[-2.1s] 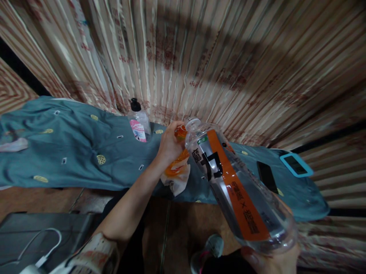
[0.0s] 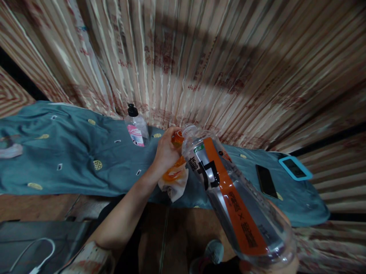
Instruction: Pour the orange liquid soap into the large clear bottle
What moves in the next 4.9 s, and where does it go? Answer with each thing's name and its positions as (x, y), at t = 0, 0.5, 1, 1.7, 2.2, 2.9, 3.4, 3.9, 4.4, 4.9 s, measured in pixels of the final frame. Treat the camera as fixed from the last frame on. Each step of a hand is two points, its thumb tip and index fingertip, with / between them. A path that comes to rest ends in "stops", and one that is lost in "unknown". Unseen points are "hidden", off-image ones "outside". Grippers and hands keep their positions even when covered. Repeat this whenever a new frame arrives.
right hand: (242, 248)/(261, 199) (237, 250)/(262, 200) (239, 250)/(261, 200) (240, 246)/(259, 198) (240, 252)/(272, 206) (239, 255)/(269, 209) (241, 250)/(262, 199) (236, 254)/(267, 199) (236, 254)/(266, 199) (240, 254)/(269, 200)

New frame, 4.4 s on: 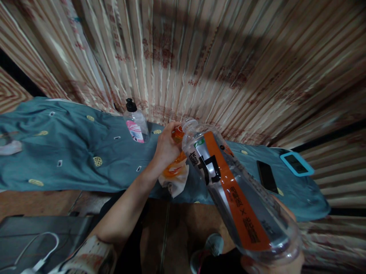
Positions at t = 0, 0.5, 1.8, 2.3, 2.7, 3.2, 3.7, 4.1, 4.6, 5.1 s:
right hand: (236, 249)/(268, 194) (241, 249)/(272, 195) (235, 250)/(264, 192) (233, 249)/(264, 194) (234, 252)/(262, 193) stops

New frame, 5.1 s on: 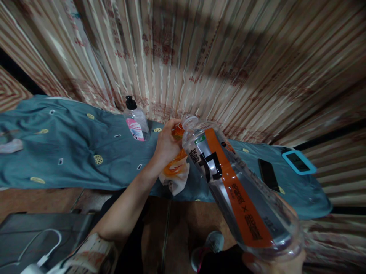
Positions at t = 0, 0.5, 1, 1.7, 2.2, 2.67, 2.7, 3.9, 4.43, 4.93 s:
right hand: (234, 249)/(262, 191) (235, 252)/(264, 192) (235, 251)/(266, 192) (237, 249)/(268, 191) (241, 248)/(273, 191) (244, 249)/(272, 189) (242, 248)/(270, 189) (237, 247)/(271, 189) (246, 238)/(273, 188) (241, 239)/(271, 188)

